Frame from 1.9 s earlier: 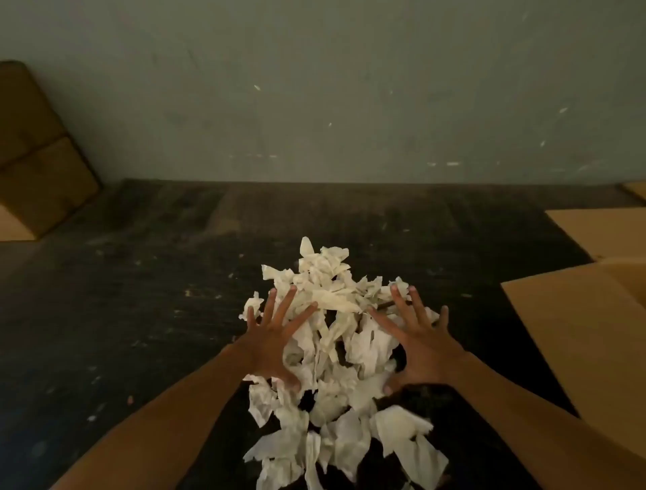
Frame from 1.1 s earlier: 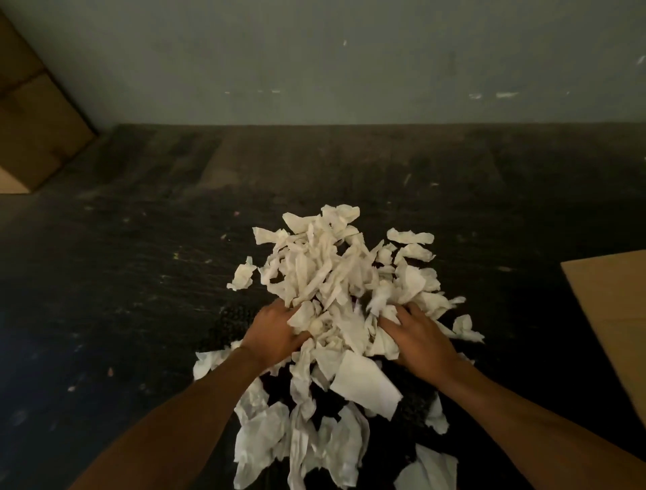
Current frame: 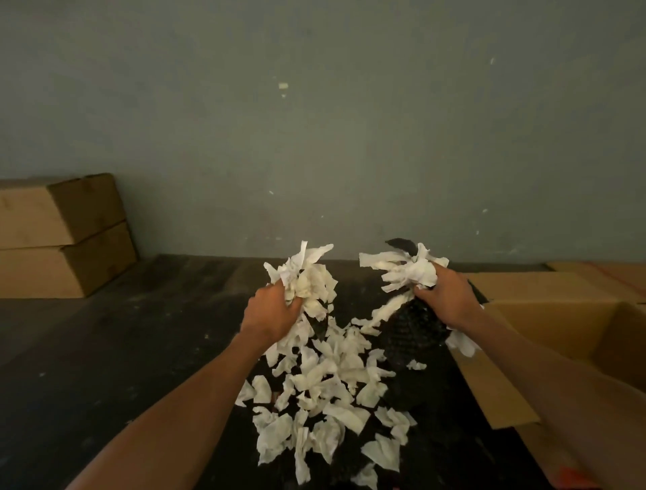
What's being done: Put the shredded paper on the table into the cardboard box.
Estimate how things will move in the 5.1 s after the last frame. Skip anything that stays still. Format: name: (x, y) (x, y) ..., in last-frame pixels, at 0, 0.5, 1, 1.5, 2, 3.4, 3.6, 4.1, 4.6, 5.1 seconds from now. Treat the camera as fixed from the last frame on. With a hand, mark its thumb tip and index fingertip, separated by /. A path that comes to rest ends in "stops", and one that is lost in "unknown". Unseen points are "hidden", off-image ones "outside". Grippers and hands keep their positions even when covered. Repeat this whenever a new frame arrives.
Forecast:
handful of white paper shreds: (305, 278) (446, 263) (590, 284) (564, 346) (547, 372) (539, 379) (539, 376) (584, 398) hidden hidden
handful of paper shreds with black wrap: (412, 281) (543, 281) (619, 318) (620, 349) (638, 387) (637, 381) (629, 384) (645, 388) (645, 388) hidden
left hand: (305, 291)/(293, 291) (435, 274)/(423, 271) (578, 295)/(568, 298) (575, 343)/(544, 347) (588, 406)/(557, 401) (584, 431)/(545, 399) (591, 428)/(548, 393) (592, 347)/(576, 346) (478, 359)/(454, 326) outside/(301, 458)
right hand: (410, 288)/(418, 265) (547, 286)/(543, 265) (610, 322)/(602, 304) (605, 332)/(592, 308) outside/(616, 379) outside/(618, 391) outside/(627, 416) (620, 344)/(610, 332) (524, 345)/(521, 312) outside/(402, 454)

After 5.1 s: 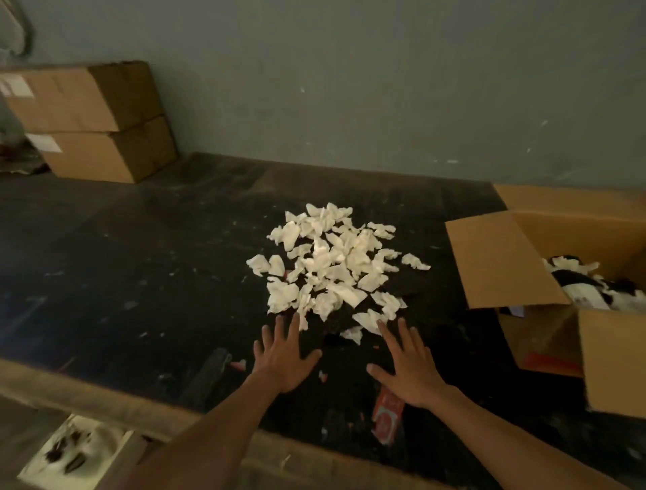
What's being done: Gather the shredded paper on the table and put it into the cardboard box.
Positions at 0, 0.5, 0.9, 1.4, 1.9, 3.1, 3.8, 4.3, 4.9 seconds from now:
pile of shredded white paper: (331, 265) (331, 265) (324, 252) (330, 266) (319, 263) (304, 269) (309, 263) (311, 259) (315, 274)
left hand: (321, 349)/(296, 308) (327, 321)/(297, 285) (299, 247)/(286, 239) (300, 250)/(286, 245) (292, 216)/(288, 216) (283, 223)/(291, 230) (312, 311)/(308, 268) (301, 291)/(301, 260) (314, 224)/(318, 215)
right hand: (366, 364)/(380, 318) (342, 323)/(359, 283) (337, 232)/(343, 221) (366, 250)/(374, 248) (359, 215)/(354, 215) (335, 228)/(328, 235) (364, 262)/(360, 264) (348, 200)/(354, 204) (323, 209)/(324, 211)

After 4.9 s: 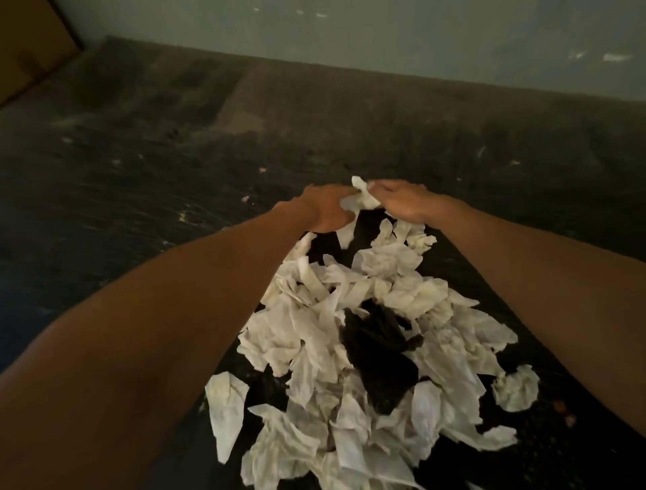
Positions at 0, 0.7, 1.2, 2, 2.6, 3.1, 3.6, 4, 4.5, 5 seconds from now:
pile of shredded white paper: (358, 338) (365, 371) (359, 364) (339, 307) stops
handful of white paper shreds: hidden hidden hidden (304, 303) (358, 293) hidden hidden hidden outside outside
handful of paper shreds with black wrap: hidden hidden hidden (418, 319) outside hidden hidden outside outside outside
left hand: (350, 217)/(355, 189) (313, 288)/(331, 277) (337, 443)/(351, 333) (314, 310)/(302, 291) (339, 261)/(286, 198) unknown
right hand: (370, 184)/(368, 181) (437, 316)/(413, 310) (384, 466)/(376, 360) (427, 343)/(426, 320) outside unknown

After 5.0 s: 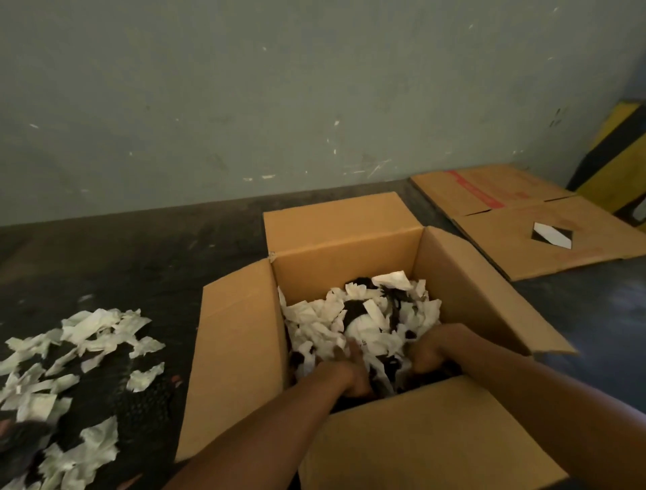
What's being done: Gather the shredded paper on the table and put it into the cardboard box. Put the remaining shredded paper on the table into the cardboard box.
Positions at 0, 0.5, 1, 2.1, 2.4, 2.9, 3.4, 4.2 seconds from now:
handful of white paper shreds: (323, 333) (333, 344) (328, 330) (322, 328) (315, 369) (315, 369) (315, 369) hidden
handful of paper shreds with black wrap: (404, 323) (413, 326) (402, 340) (412, 336) (397, 328) (397, 328) (397, 328) hidden
left hand: (366, 388)/(349, 337) (381, 328)/(345, 286) (387, 352)/(347, 302) (361, 374)/(344, 355) (330, 320)/(323, 298) (74, 447)/(81, 390) outside (6, 468)/outside
right hand: (403, 379)/(412, 369) (372, 287)/(381, 268) (370, 305)/(381, 292) (402, 337)/(410, 321) (367, 295)/(379, 260) (149, 417)/(172, 356) outside (34, 438)/(53, 385)

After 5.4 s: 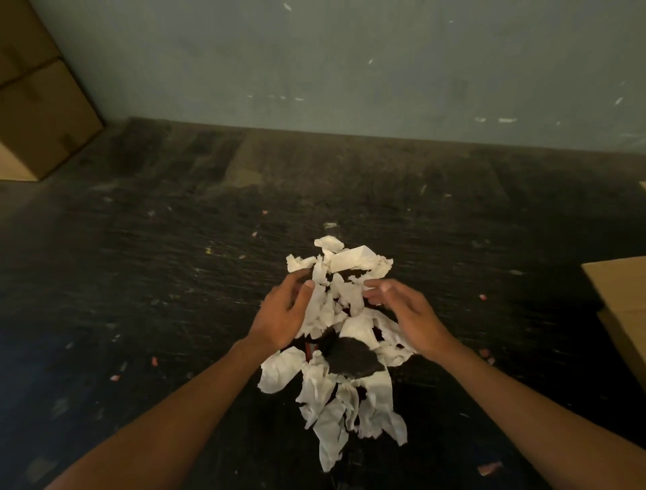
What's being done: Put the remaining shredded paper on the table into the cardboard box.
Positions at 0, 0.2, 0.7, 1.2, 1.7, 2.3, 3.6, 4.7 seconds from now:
pile of shredded white paper: (343, 333) (341, 327) (339, 339) (344, 372) (332, 360) (322, 299) (341, 300) (341, 300)
handful of white paper shreds: hidden hidden hidden hidden hidden (295, 323) (351, 292) outside
handful of paper shreds with black wrap: hidden hidden hidden hidden hidden (358, 316) (623, 268) outside
left hand: (312, 280)/(311, 270) (311, 253)/(302, 239) (329, 240)/(330, 243) (316, 316)/(327, 295) (342, 463)/(336, 349) (317, 338)/(302, 300) (371, 277)/(345, 289) outside
right hand: (381, 284)/(363, 283) (402, 237)/(387, 238) (361, 252)/(350, 254) (400, 324)/(383, 320) (381, 438)/(364, 340) (349, 339)/(349, 312) (641, 273)/(633, 270) outside

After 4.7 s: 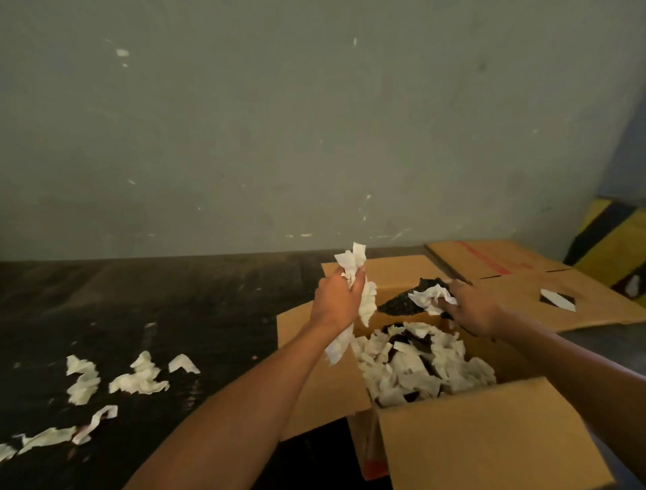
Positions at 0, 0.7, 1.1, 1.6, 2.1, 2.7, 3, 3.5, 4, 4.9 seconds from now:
handful of white paper shreds: (355, 283) (377, 312) (378, 327) (376, 332) (369, 340) (373, 337) (373, 337) hidden hidden hidden
handful of paper shreds with black wrap: (426, 299) (424, 321) (425, 329) (422, 331) (427, 337) (437, 334) (437, 334) (437, 334) hidden hidden
left hand: (361, 266)/(356, 279) (403, 319)/(363, 298) (424, 365)/(394, 325) (420, 370)/(389, 332) (399, 390)/(378, 347) (437, 400)/(410, 354) (427, 370)/(408, 352) (322, 347)/(310, 315) outside/(24, 485) (110, 413)/(65, 384)
right hand: (434, 297)/(444, 304) (412, 302)/(409, 306) (417, 350)/(411, 325) (415, 354)/(402, 327) (436, 373)/(424, 343) (463, 399)/(446, 380) (465, 366)/(448, 349) (350, 342)/(354, 315) outside/(171, 425) (117, 398)/(121, 351)

